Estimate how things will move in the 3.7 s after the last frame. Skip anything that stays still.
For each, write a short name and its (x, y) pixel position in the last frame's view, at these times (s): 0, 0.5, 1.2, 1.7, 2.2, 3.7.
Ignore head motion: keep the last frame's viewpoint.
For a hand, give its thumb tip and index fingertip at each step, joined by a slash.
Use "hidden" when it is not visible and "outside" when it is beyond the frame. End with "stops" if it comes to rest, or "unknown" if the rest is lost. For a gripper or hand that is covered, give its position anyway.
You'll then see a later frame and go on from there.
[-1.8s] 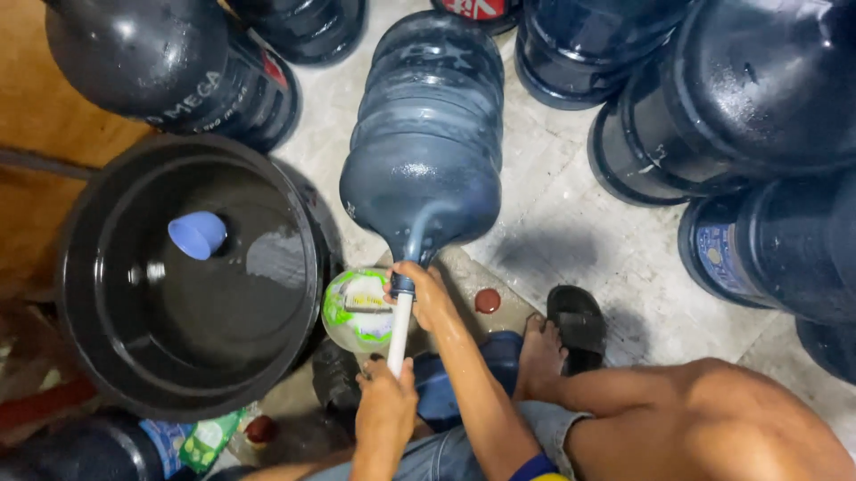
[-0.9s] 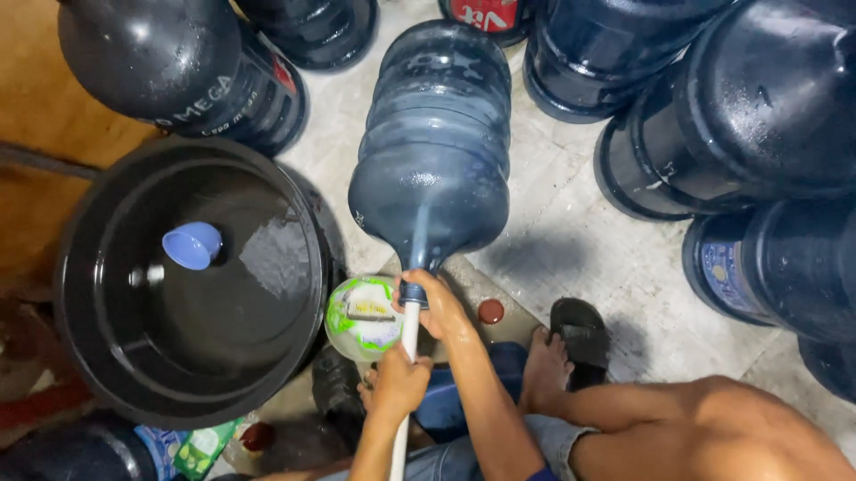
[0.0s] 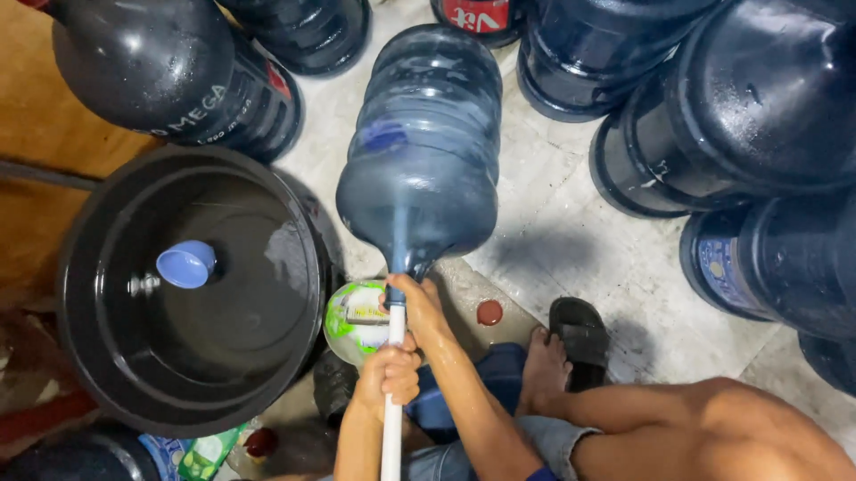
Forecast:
blue water jug with red Vit label: (423, 150) (412, 163) (400, 156) (401, 155) (417, 157) (425, 144)
long white-handled bottle brush: (397, 327) (400, 342) (390, 343) (401, 350) (402, 338) (406, 323)
left hand: (412, 366)/(410, 356) (420, 373)/(413, 367) (404, 391)/(394, 382) (416, 394)/(400, 379) (402, 350)/(405, 364) (396, 382)/(404, 423)
right hand: (392, 282)/(386, 289) (385, 300)/(385, 302) (377, 295)/(381, 296) (384, 292)/(383, 298) (388, 285)/(390, 292) (399, 263)/(396, 269)

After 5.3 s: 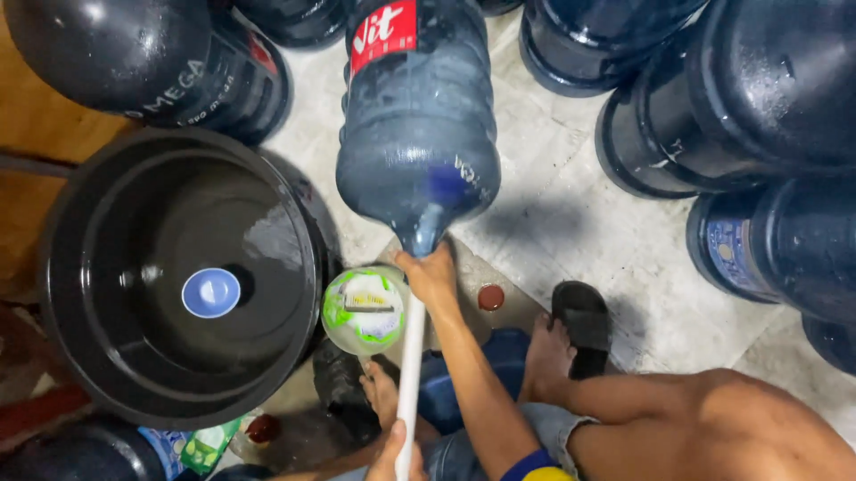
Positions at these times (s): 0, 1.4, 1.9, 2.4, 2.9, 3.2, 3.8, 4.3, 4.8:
blue water jug with red Vit label: (417, 118) (429, 120) (432, 117) (430, 120) (449, 126) (453, 120) (446, 135) (430, 161) (426, 165)
long white-handled bottle brush: hidden (412, 329) (415, 320) (419, 321) (423, 321) (422, 316) (419, 332) (413, 349) (423, 339)
right hand: (397, 253)/(417, 245) (398, 273)/(407, 270) (399, 260)/(412, 257) (400, 261)/(412, 261) (416, 267)/(410, 269) (422, 259)/(414, 256) (415, 286)/(404, 277) (426, 300)/(432, 308) (462, 189)/(498, 149)

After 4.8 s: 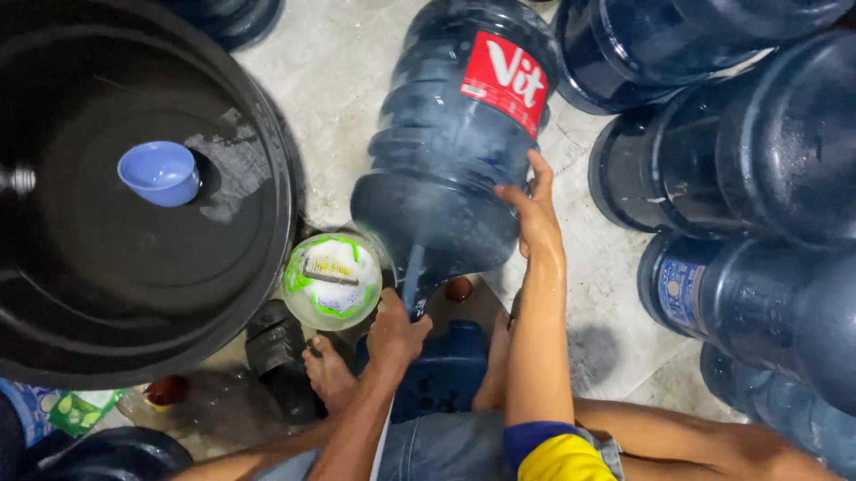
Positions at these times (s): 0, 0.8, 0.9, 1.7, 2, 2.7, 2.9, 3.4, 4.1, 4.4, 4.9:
blue water jug with red Vit label: (452, 144) (458, 145) (458, 143) (463, 151) (462, 154) (461, 158) (467, 159) (485, 157) (449, 145) (443, 142) (427, 143)
long white-handled bottle brush: (401, 327) (404, 319) (404, 319) (388, 367) stops
yellow sponge with steel wool scourer: (330, 269) (330, 269) (330, 269) (330, 269) (331, 282) (333, 280) (354, 279) (525, 191) (494, 168) (480, 148) (483, 142)
left hand: (423, 316)/(395, 299) (421, 319)/(391, 295) (421, 318)/(390, 294) (359, 254)/(355, 245) (361, 278)/(345, 256) (362, 280)/(354, 259) (356, 274)/(342, 267) (500, 193)/(495, 183) (489, 228)/(443, 194) (484, 234)/(441, 194) (485, 237)/(447, 193)
right hand: (494, 182)/(534, 148) (498, 190)/(538, 165) (498, 190)/(537, 165) (510, 190)/(537, 166) (505, 192)/(533, 170) (528, 192)/(542, 176) (539, 196)/(549, 178) (535, 186)/(546, 150) (475, 181)/(500, 151) (463, 170)/(493, 143) (462, 169)/(497, 142)

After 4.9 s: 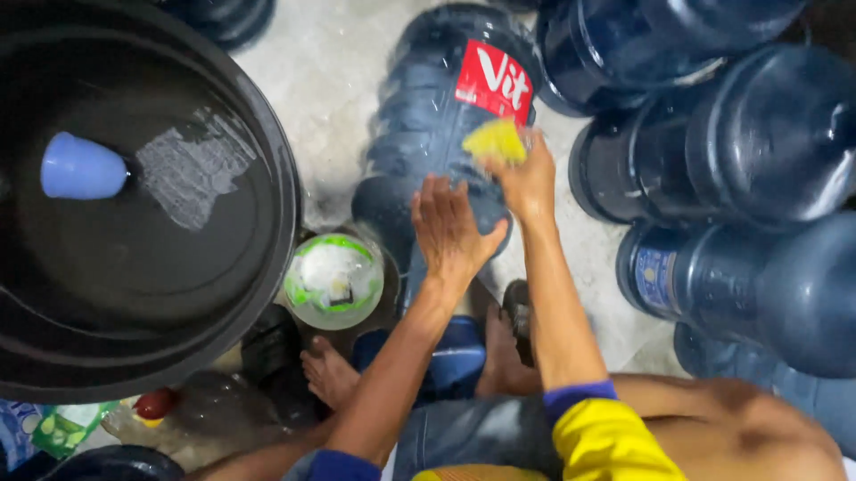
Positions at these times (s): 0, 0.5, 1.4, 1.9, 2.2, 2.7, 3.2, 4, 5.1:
blue water jug with red Vit label: (444, 142) (450, 158) (497, 150) (495, 156) (483, 164) (493, 171) (504, 156) (451, 136) (639, 120)
yellow sponge with steel wool scourer: (495, 142) (508, 171) (488, 151) (484, 180) (506, 145) (504, 154) (542, 160) (520, 197) (534, 151)
left hand: (497, 229)/(465, 188) (477, 214)/(435, 166) (482, 227)/(432, 171) (478, 223)/(427, 170) (488, 229)/(434, 174) (483, 225)/(431, 175) (480, 219)/(424, 173) (470, 216)/(411, 168) (421, 199)/(380, 168)
right hand: (475, 166)/(507, 141) (485, 181)/(514, 165) (480, 164)/(507, 149) (477, 171)/(503, 153) (489, 167)/(508, 153) (492, 169)/(514, 160) (538, 180)/(559, 160) (512, 195)/(516, 198) (540, 152)/(563, 132)

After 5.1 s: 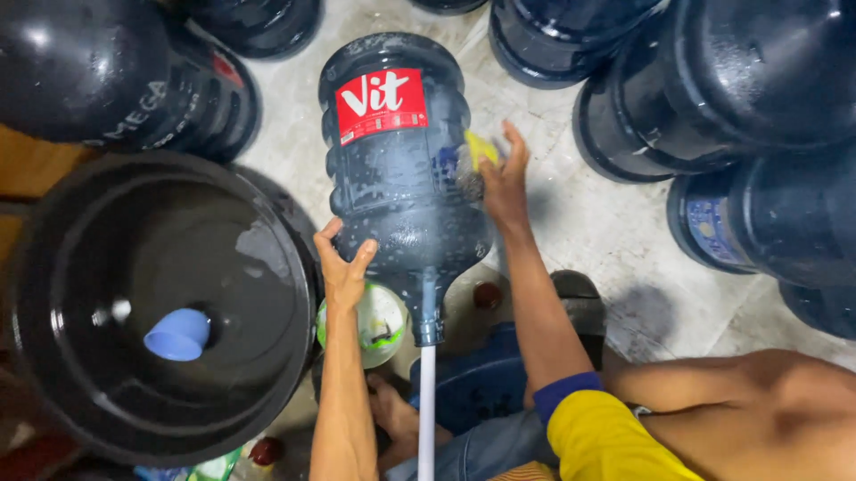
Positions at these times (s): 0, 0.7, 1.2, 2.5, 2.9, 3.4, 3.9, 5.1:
blue water jug with red Vit label: (404, 163) (442, 176) (457, 202) (442, 229) (442, 229) (442, 229) (310, 290) (373, 233)
yellow sponge with steel wool scourer: (476, 158) (485, 160) (476, 161) (364, 316) (375, 337) (369, 334) stops
left hand: (377, 243)/(339, 225) (398, 248)/(354, 225) (400, 245)/(358, 230) (242, 244)/(246, 237) (414, 329)/(390, 329) (373, 362)/(365, 368) (435, 310)/(407, 305) (421, 383)/(417, 387)
right hand: (483, 156)/(503, 126) (465, 158)/(484, 150) (467, 172)/(480, 160) (360, 340)/(355, 296) (219, 193)/(216, 182) unknown

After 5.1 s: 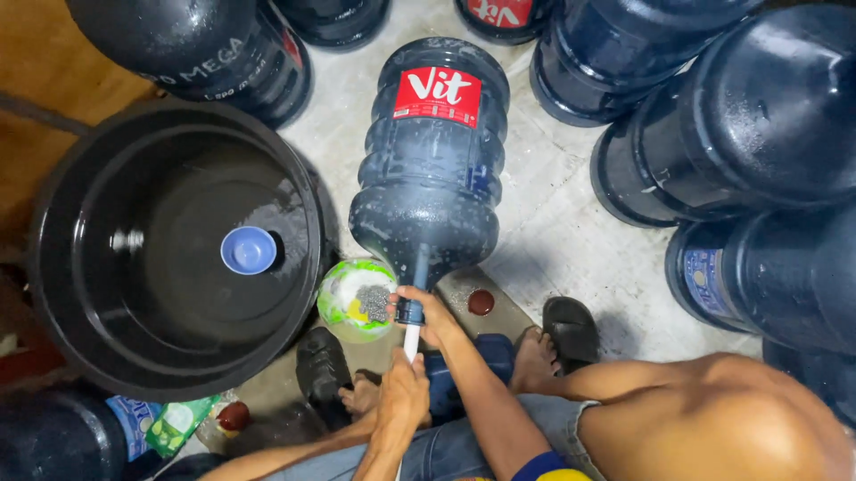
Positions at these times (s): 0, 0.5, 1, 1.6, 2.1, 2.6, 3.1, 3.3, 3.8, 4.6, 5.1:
blue water jug with red Vit label: (432, 160) (428, 181) (449, 167) (406, 168) (402, 170) (420, 113) (416, 85) (393, 82) (383, 75) (414, 59) (425, 87)
long white-handled bottle brush: (412, 341) (400, 334) (402, 331) (403, 330) (393, 341) (411, 323) (411, 301) (397, 308) (398, 302) (405, 300) (413, 310)
left hand: (417, 358)/(411, 363) (407, 360)/(398, 351) (402, 371)/(390, 367) (412, 368)/(404, 368) (405, 366)/(394, 367) (423, 338)/(422, 348) (418, 345)/(414, 365) (411, 348)/(412, 351) (407, 346)/(399, 350) (422, 396)/(411, 399) (423, 333)/(420, 331)
right hand: (399, 290)/(394, 294) (388, 265)/(386, 268) (388, 277)/(390, 278) (391, 271)/(391, 275) (381, 295)/(380, 296) (394, 282)/(396, 282) (391, 262)/(395, 261) (382, 266)/(391, 254) (385, 259)/(388, 262) (388, 242)/(384, 248) (402, 279)/(412, 272)

